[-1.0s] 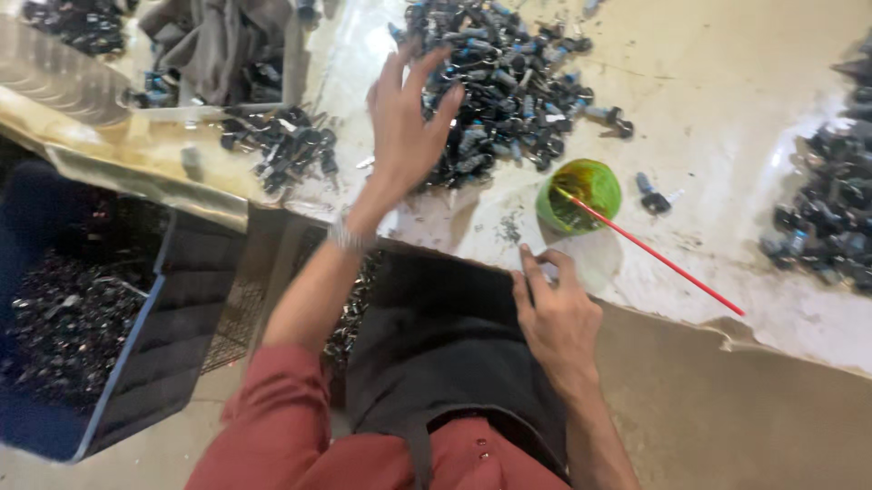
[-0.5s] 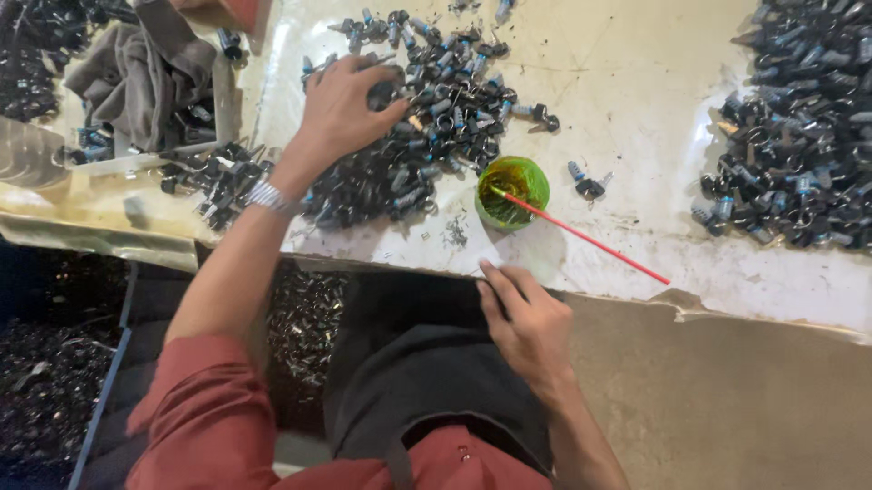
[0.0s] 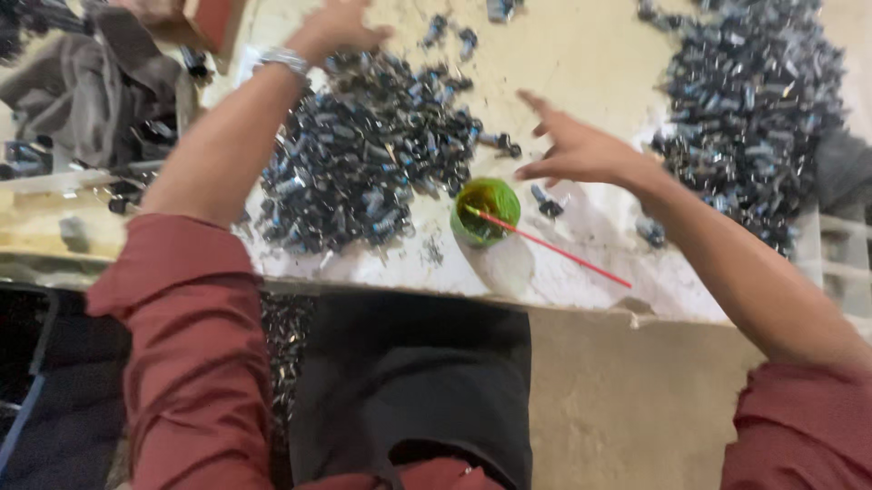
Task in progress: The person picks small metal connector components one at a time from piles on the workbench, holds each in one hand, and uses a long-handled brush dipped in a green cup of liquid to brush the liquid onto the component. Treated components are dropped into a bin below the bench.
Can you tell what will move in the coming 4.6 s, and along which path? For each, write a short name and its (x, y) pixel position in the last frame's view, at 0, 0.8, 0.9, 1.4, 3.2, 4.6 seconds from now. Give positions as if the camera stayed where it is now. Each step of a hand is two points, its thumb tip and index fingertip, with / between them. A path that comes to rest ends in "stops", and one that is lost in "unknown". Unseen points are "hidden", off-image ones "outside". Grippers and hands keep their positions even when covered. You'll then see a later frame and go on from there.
pile of black and blue metal components: (365, 152) (356, 165) (355, 159) (346, 169) (330, 212) (330, 212)
small metal cylinder with black key: hidden hidden hidden hidden (292, 97) (435, 321)
left hand: (418, 36)/(388, 7) (390, 104)/(404, 82) (369, 86)/(378, 72) (395, 66)/(390, 65) (326, 93)/(309, 84) (426, 329)/(415, 310)
right hand: (519, 175)/(521, 88) (441, 93)/(420, 71) (454, 78)/(448, 60) (407, 91)/(383, 61) (444, 293)/(448, 275) (466, 311)/(477, 315)

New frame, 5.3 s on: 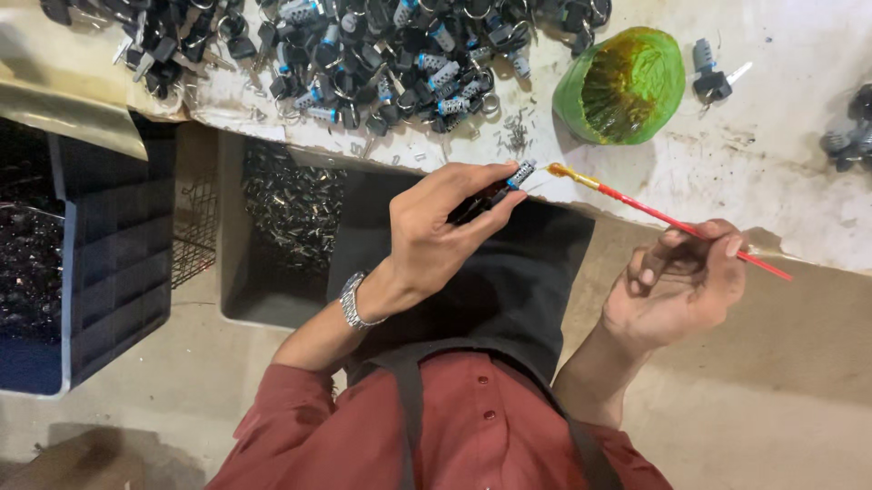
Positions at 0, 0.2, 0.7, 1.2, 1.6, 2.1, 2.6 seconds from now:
red long-handled brush: (670, 222) (663, 230) (741, 221) (705, 167) stops
small metal cylinder with black key: (516, 178) (515, 183) (450, 199) (469, 92) (466, 100) stops
small metal cylinder with black key: hidden hidden hidden hidden (409, 145) (447, 169) (518, 224)
left hand: (513, 200)/(506, 165) (514, 201)/(506, 169) (452, 213)/(438, 185) (460, 122)/(455, 84) (425, 146)/(408, 125) (447, 184)/(455, 149) (538, 233)/(541, 210)
right hand: (750, 249)/(704, 243) (740, 251)/(693, 246) (790, 246)/(742, 227) (531, 200)/(542, 178) (544, 179)/(554, 155) (523, 213)/(541, 173) (564, 223)/(562, 220)

